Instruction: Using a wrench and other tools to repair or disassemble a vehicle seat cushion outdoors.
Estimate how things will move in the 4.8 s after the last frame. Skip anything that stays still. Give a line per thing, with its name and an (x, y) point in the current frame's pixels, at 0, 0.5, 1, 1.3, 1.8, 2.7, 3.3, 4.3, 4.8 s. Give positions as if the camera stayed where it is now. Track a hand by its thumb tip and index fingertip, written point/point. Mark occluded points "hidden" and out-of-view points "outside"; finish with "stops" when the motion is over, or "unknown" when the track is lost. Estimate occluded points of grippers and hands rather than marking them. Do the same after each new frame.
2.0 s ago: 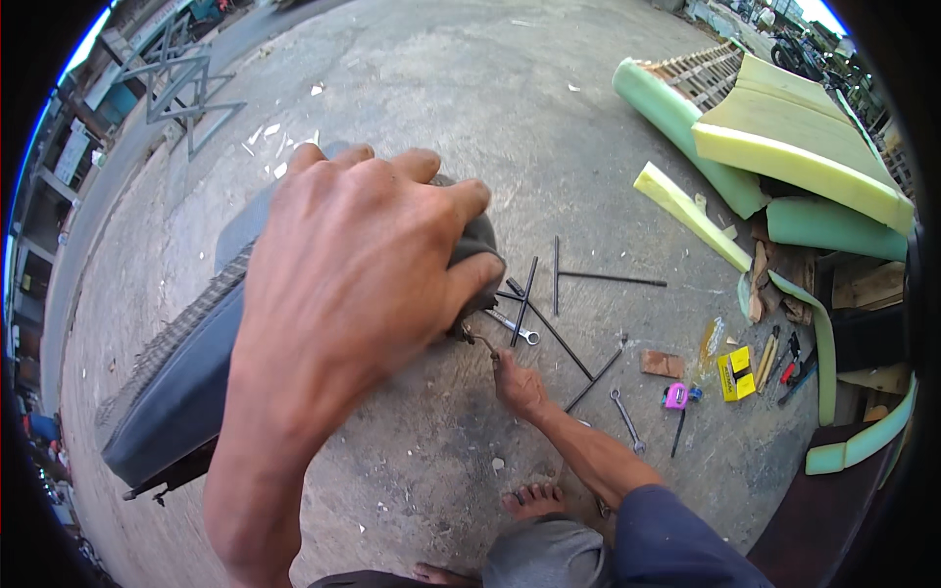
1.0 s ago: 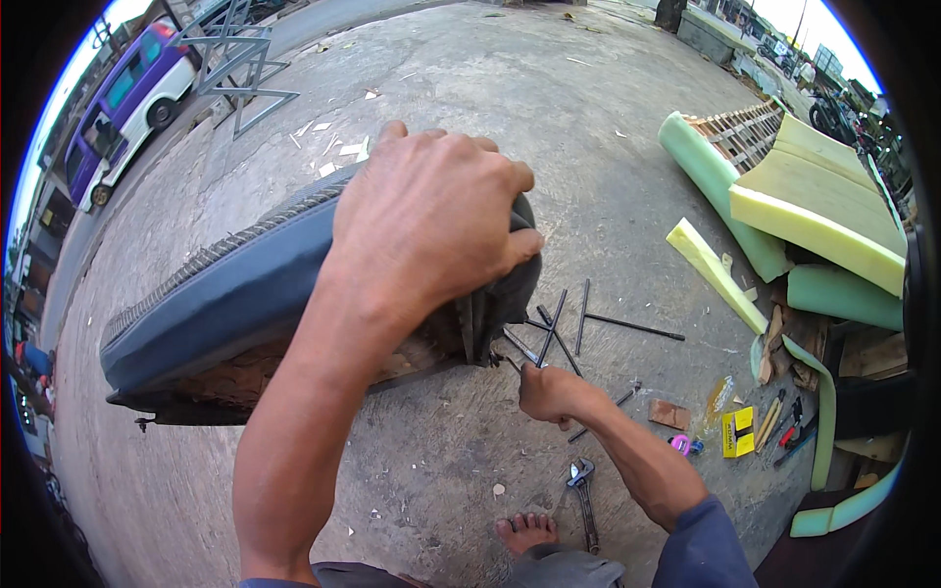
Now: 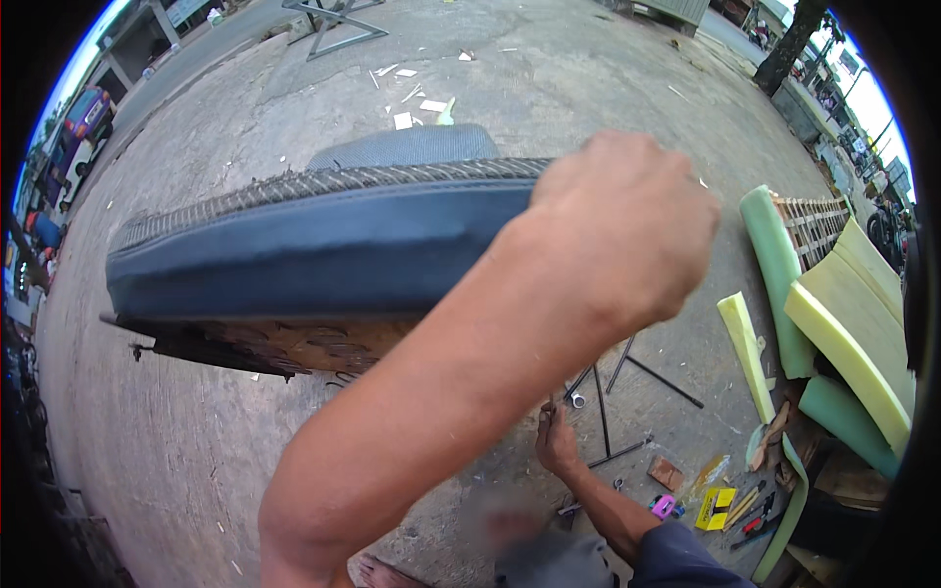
black and gray vehicle seat: (346, 265) (393, 275) (352, 272) (345, 270) (341, 283) (373, 275) (332, 259) (446, 250) (436, 265)
silver offset ring wrench: (550, 407) (563, 397) (564, 399) (560, 401) (554, 392) (549, 396) (559, 377) (548, 389) (537, 382)
left hand: (658, 255)/(652, 244) (654, 284)/(657, 229) (667, 286)/(669, 239) (667, 295)/(669, 249) (667, 298)/(668, 254) (650, 303)/(653, 241) (654, 269)/(645, 204) (645, 213)/(602, 127) (659, 233)/(618, 150)
right hand: (543, 415)/(549, 406) (560, 417)/(567, 411) (562, 423)/(568, 417) (557, 427)/(562, 417) (548, 410)/(555, 398) (548, 426)/(555, 417) (542, 402)/(550, 391) (547, 415)/(553, 413) (533, 406)/(539, 394)

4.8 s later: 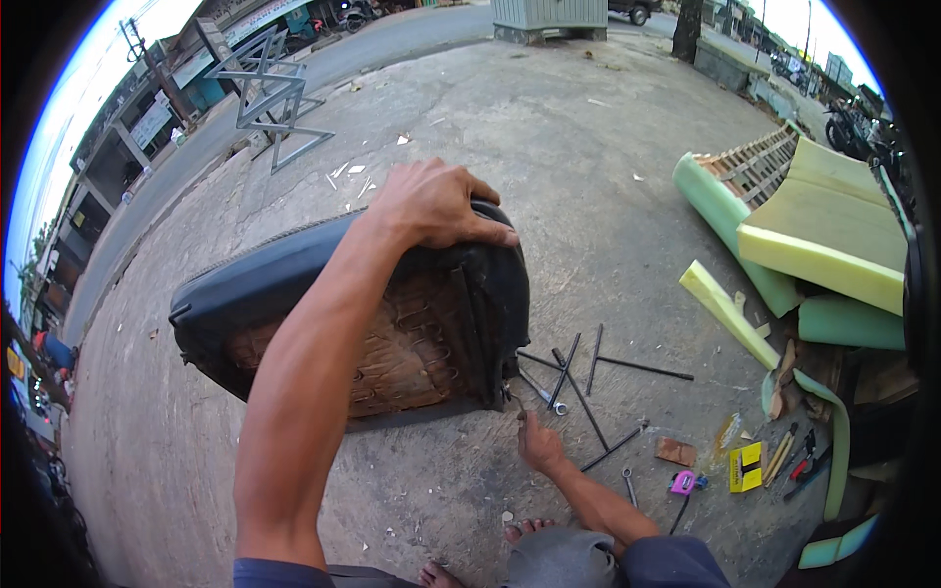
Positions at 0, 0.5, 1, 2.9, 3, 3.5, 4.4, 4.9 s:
black and gray vehicle seat: (370, 326) (383, 313) (388, 315) (394, 330) (395, 331) (408, 323) (340, 323) (336, 327)
left hand: (516, 253)/(482, 202) (502, 226)/(468, 185) (502, 239)/(464, 192) (513, 263)/(477, 217) (512, 261)/(474, 218) (519, 255)/(478, 210) (519, 253)/(481, 214) (517, 247)/(473, 216)

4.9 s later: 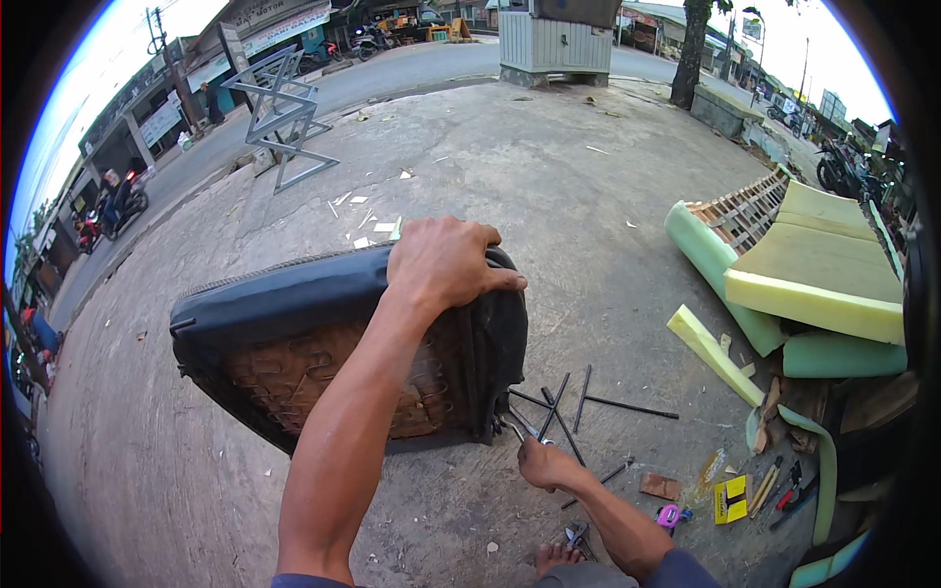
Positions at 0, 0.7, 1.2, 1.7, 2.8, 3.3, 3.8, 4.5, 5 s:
black and gray vehicle seat: (346, 345) (407, 341) (361, 340) (336, 331) (355, 340) (407, 349) (384, 348) (421, 350) (450, 332)
silver offset ring wrench: (518, 435) (507, 419) (515, 432) (516, 453) (513, 423) (513, 446) (499, 436) (496, 425) (495, 433)
left hand: (522, 284)/(482, 253) (510, 283)/(475, 243) (525, 297)/(489, 252) (526, 304)/(494, 252) (533, 291)/(493, 250) (527, 301)/(491, 252) (494, 269)/(462, 227) (484, 258)/(455, 221) (488, 251)/(469, 233)
right hand: (524, 455)/(528, 456) (520, 444)/(528, 457) (530, 456)/(539, 469) (516, 479)/(521, 468) (524, 436)/(529, 445) (513, 465)/(519, 469) (500, 454)/(504, 442) (504, 453)/(498, 455) (492, 466)/(500, 455)

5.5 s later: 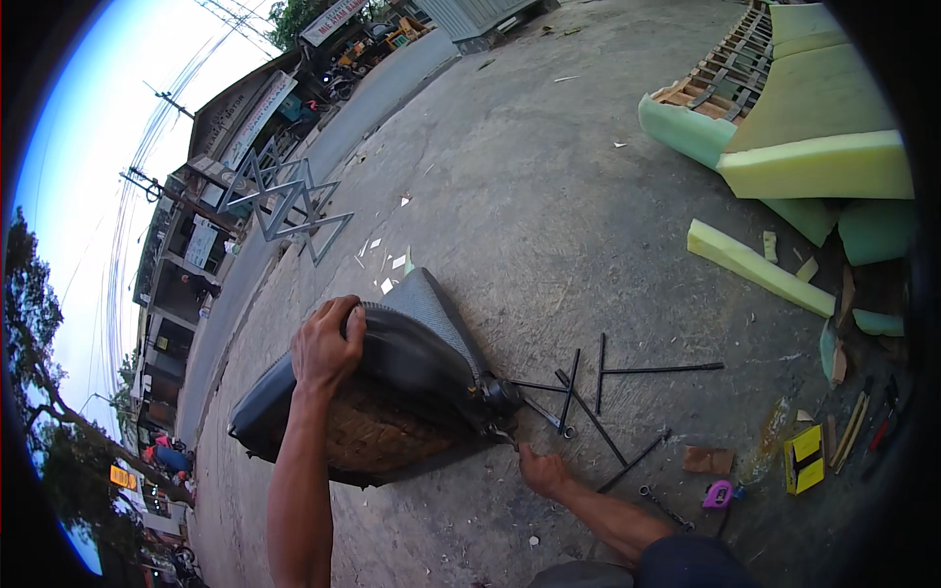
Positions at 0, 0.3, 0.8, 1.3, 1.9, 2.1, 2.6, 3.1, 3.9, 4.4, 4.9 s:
black and gray vehicle seat: (375, 390) (374, 391) (372, 393) (365, 385) (353, 410) (354, 408) (358, 407) (348, 396) (359, 412) (357, 417) (347, 416)
silver offset ring wrench: (512, 441) (500, 441) (494, 435) (512, 449) (518, 440) (515, 437) (490, 433) (509, 451) (532, 439) (504, 449) (514, 448)
left hand: (358, 314)/(356, 305) (351, 296)/(349, 288) (351, 293)/(348, 288) (359, 312)/(354, 306) (355, 311)/(348, 305) (359, 309)/(350, 302) (360, 306)/(350, 298) (338, 298)/(337, 296) (365, 325)/(347, 317) (363, 325)/(347, 316) (351, 330)/(341, 332)
right hand: (521, 460)/(524, 450) (508, 470)/(514, 453) (494, 477)/(505, 481) (522, 478)/(528, 466) (525, 459)/(528, 444) (519, 458)/(523, 443) (509, 452)/(513, 458) (513, 476)/(519, 464) (529, 458)/(530, 447) (506, 461)/(519, 472) (516, 464)/(527, 462)

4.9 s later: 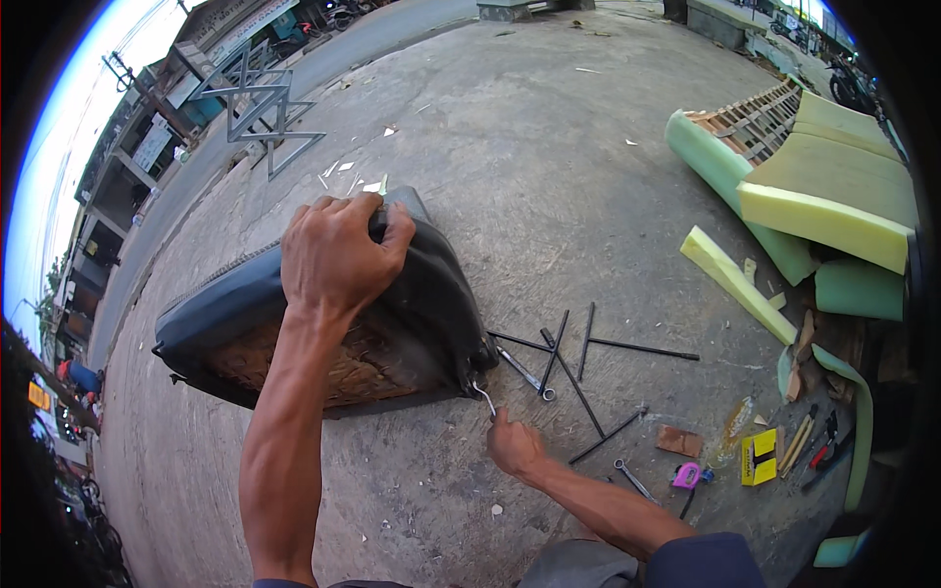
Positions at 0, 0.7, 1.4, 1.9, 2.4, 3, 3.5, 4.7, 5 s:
black and gray vehicle seat: (353, 326) (299, 334) (302, 341) (288, 334) (288, 341) (300, 345) (288, 332) (293, 344) (278, 331)
silver offset ring wrench: (491, 406) (498, 400) (490, 391) (505, 400) (502, 399) (493, 390) (509, 393) (500, 397) (500, 405)
left hand: (398, 209)/(372, 213) (395, 212)/(371, 218) (405, 208)/(382, 218) (399, 217)/(371, 233) (394, 219)/(372, 232) (398, 219)/(380, 228) (397, 217)/(374, 237) (388, 229)/(374, 242) (377, 213)/(365, 224)
right hand: (494, 424)/(501, 423) (501, 416)/(504, 407) (499, 427)/(506, 434) (503, 417)/(506, 402) (505, 416)/(512, 417) (501, 415)/(509, 429) (511, 404)/(513, 387) (506, 420)/(512, 410) (502, 423)/(508, 415)

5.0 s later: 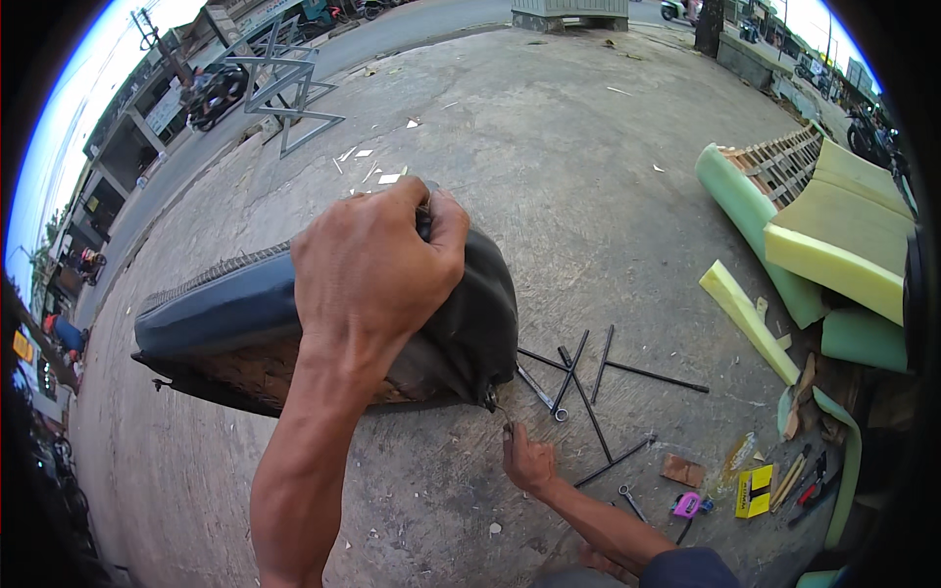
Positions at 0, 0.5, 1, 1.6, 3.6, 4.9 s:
black and gray vehicle seat: (294, 323) (306, 325) (300, 346) (321, 319) (310, 336) (393, 301)
silver offset ring wrench: (507, 420) (517, 407) (504, 405) (513, 412) (526, 408) (513, 407)
left hand: (438, 199)/(415, 209) (433, 184)/(410, 201) (437, 232)/(418, 253) (456, 189)/(429, 208) (437, 205)/(417, 213) (440, 145)/(414, 165)
right hand: (508, 439)/(515, 431) (518, 430)/(522, 419) (514, 430)/(518, 429) (512, 415)/(517, 404) (527, 432)/(534, 422) (506, 432)/(512, 420)

